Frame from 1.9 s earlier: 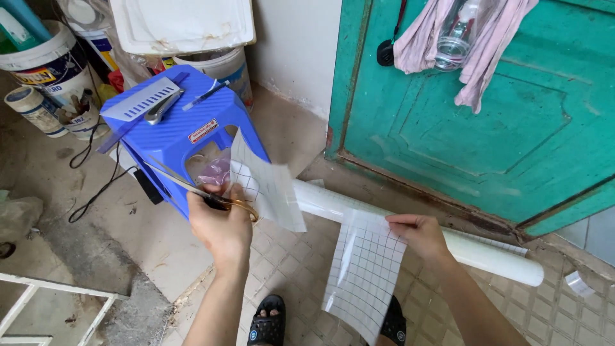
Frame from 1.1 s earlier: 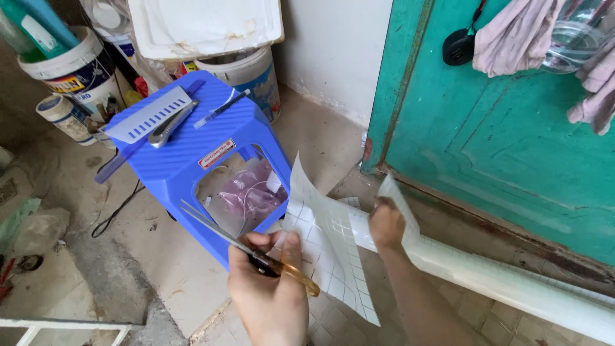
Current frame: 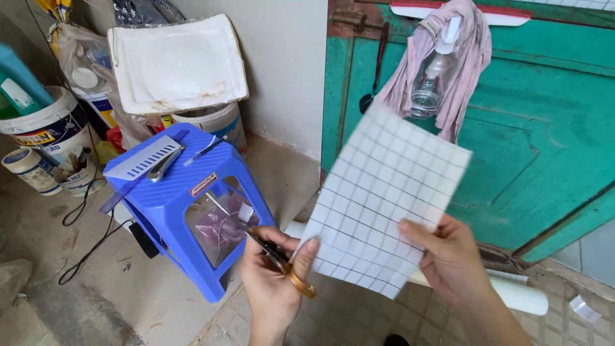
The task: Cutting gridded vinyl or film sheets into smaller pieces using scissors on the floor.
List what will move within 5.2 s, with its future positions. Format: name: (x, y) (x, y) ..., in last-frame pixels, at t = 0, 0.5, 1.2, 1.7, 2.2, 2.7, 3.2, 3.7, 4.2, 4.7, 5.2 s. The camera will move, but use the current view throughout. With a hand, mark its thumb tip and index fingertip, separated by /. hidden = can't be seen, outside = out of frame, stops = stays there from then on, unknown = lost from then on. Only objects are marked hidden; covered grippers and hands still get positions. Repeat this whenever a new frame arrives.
scissors with amber and black handles: (264, 247) (273, 241) (341, 262) (316, 265) (342, 275) (340, 278) (336, 279) stops
gridded white vinyl sheet: (384, 202) (436, 218) (357, 302) (378, 316) (387, 316) (384, 319) (378, 323) (376, 323) (376, 324) (374, 324) (370, 324)
left hand: (316, 250)/(292, 246) (312, 248)/(297, 236) (349, 286)/(349, 269) (357, 322)/(334, 227) (345, 325)/(340, 263) (335, 327)/(343, 266) (340, 322)/(343, 269) (333, 318)/(343, 268) (319, 311)/(341, 271) (310, 305)/(342, 273) (318, 303)/(342, 269)
right hand: (406, 236)/(403, 219) (453, 248)/(453, 235) (367, 303)/(384, 246) (387, 268)/(390, 282) (400, 269)/(392, 266) (392, 277)/(383, 272) (385, 276)/(377, 278) (384, 277)/(375, 279) (383, 277)/(375, 280) (379, 278)/(371, 282) (377, 279)/(376, 294)

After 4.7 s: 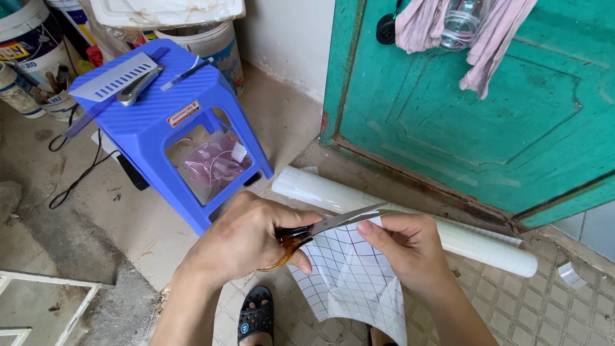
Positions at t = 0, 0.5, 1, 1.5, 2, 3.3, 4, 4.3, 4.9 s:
scissors with amber and black handles: (313, 230) (313, 230) (313, 230) (312, 231) (314, 231) (275, 183) (287, 188) (286, 186) (304, 197)
gridded white vinyl sheet: (352, 275) (348, 275) (349, 276) (346, 279) (347, 278) (365, 256) (368, 239) (368, 238) (380, 251)
left hand: (285, 253)/(322, 222) (294, 251)/(323, 219) (306, 266)/(328, 218) (307, 266)/(327, 217) (309, 268)/(332, 219) (305, 206)/(296, 180) (316, 212)/(304, 184) (316, 210)/(304, 186) (325, 228)/(317, 206)
right hand: (363, 230)/(353, 234) (360, 231)/(358, 245) (357, 232)/(350, 240) (354, 234)/(352, 248) (351, 235)/(345, 242) (400, 211)/(398, 203) (415, 190)/(410, 190) (418, 190)/(411, 190) (508, 166)/(423, 166)

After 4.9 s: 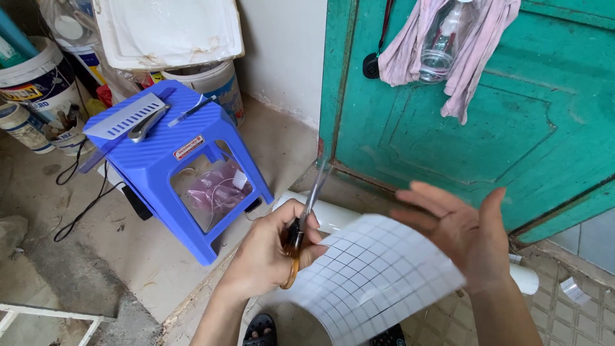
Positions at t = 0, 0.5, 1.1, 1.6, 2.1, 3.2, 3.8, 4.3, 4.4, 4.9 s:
scissors with amber and black handles: (302, 223) (311, 230) (329, 231) (322, 222) (321, 225) (258, 269) (275, 274) (271, 273) (264, 266) (275, 274)
gridded white vinyl sheet: (375, 274) (364, 289) (386, 225) (449, 192) (452, 157) (346, 138) (376, 148) (373, 147) (369, 149) (381, 145)
left hand: (323, 252)/(314, 231) (328, 243)/(319, 232) (344, 250)/(341, 224) (357, 237)/(338, 218) (357, 239)/(336, 221) (289, 293)/(276, 241) (302, 311)/(286, 260) (296, 305)/(284, 258) (291, 300)/(281, 254) (299, 310)/(287, 268)
right hand: (491, 189)/(413, 191) (378, 245)/(334, 223) (388, 237)/(386, 202) (420, 210)/(431, 186) (373, 234)/(379, 209) (302, 228)/(304, 201) (321, 236)/(326, 203) (326, 240)/(327, 201) (327, 240)/(329, 203) (329, 243)/(333, 204)

